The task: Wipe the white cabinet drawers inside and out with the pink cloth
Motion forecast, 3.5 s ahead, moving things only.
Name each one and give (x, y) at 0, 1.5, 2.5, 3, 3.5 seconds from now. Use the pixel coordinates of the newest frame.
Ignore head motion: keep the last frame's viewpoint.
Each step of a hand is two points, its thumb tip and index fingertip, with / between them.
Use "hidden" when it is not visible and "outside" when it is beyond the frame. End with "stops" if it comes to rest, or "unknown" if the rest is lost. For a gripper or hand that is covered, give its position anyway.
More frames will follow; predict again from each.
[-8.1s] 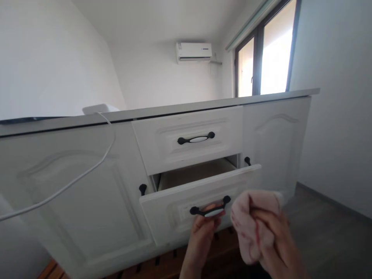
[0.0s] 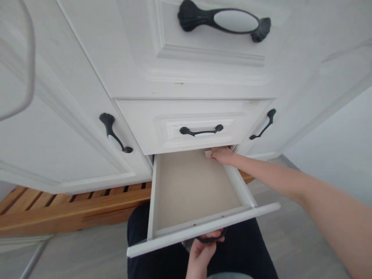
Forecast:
pink cloth: (209, 153) (168, 172) (173, 160) (191, 158) (200, 200)
left hand: (217, 241)/(218, 236) (211, 230)/(216, 235) stops
right hand: (209, 159)/(209, 157) (166, 173)/(160, 168) (176, 172)/(169, 168) (186, 164)/(187, 172) (207, 201)/(197, 205)

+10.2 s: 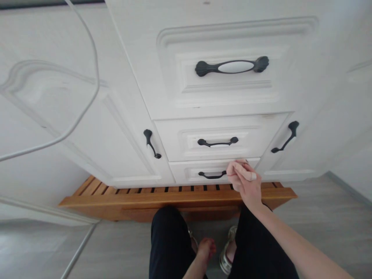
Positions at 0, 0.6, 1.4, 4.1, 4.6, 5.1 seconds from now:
pink cloth: (239, 172) (170, 179) (229, 182) hidden outside outside
white drawer with black handle: (217, 139) (217, 139) (217, 139) (217, 193) (222, 189) (222, 189)
left hand: (211, 237)/(213, 240) (210, 236)/(211, 239) (212, 240)/(212, 240) (241, 255)/(238, 230) outside/(261, 260) (238, 246)/(225, 224)
right hand: (236, 178)/(232, 167) (177, 181)/(168, 179) (234, 183)/(224, 186) unknown

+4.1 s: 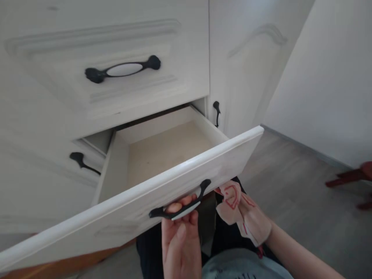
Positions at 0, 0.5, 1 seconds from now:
pink cloth: hidden (241, 225) (239, 243)
left hand: (181, 220)/(179, 204) (228, 228)/(217, 213) (201, 213)/(190, 202)

